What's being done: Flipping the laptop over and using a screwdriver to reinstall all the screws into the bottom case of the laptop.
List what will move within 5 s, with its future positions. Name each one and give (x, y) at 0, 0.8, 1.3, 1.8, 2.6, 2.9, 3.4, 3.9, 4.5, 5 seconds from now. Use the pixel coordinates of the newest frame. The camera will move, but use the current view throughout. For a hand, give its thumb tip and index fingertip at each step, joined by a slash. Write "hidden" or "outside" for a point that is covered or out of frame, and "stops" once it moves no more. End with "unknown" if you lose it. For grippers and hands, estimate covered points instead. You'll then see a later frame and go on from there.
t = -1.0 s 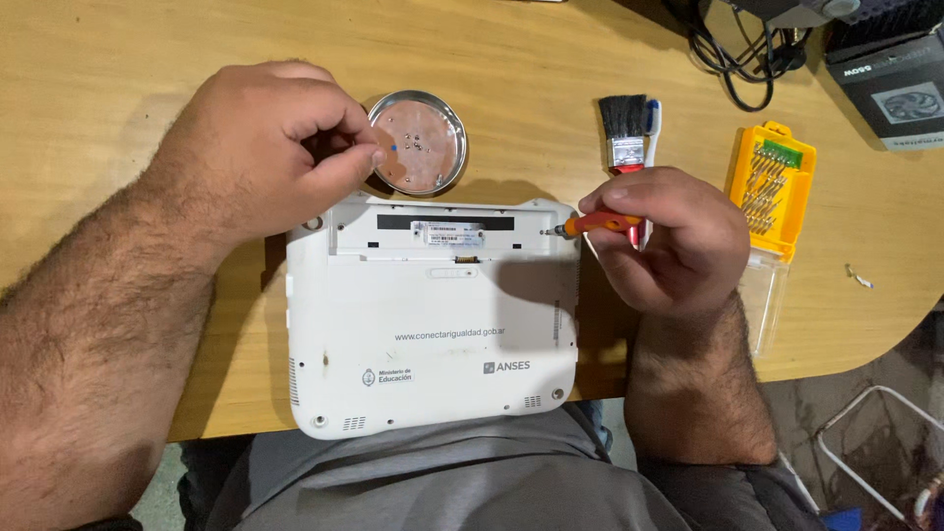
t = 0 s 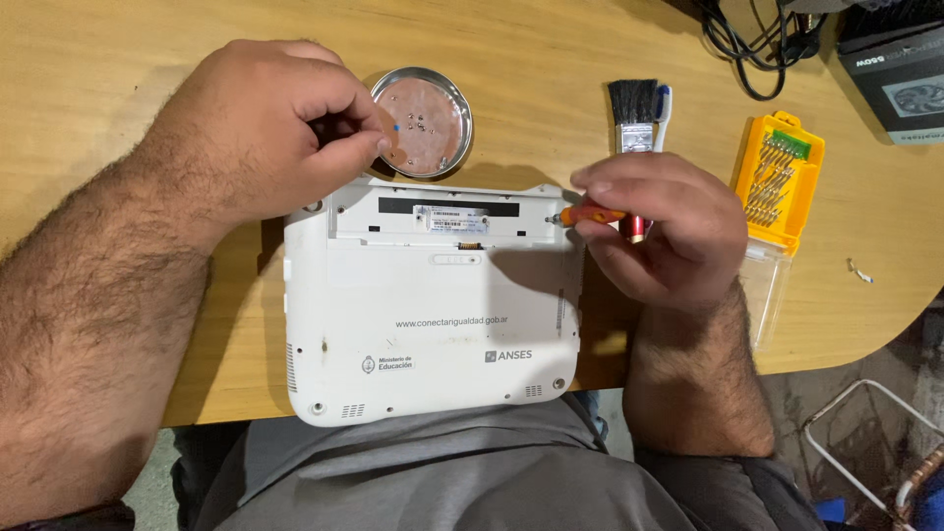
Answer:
red and orange screwdriver: (596, 214) (596, 223) (603, 219) (600, 223) (607, 220) (611, 217) (607, 216) (602, 230) (609, 226) (472, 101)
left hand: (369, 145)/(375, 146) (373, 136)/(370, 142) (372, 138)/(367, 142) (375, 142)/(368, 142) (374, 140)/(368, 140) (377, 142)/(368, 140) (377, 142)/(370, 142) (376, 139)/(371, 135) (370, 144)/(380, 127) (371, 152)/(382, 129)
right hand: (577, 220)/(591, 197) (591, 239)/(632, 243) (618, 234)/(634, 235) (592, 228)/(643, 256) (632, 213)/(651, 245) (603, 222)/(665, 247) (610, 218)/(643, 243) (579, 241)/(638, 257) (607, 242)/(646, 231) (482, 105)/(497, 83)

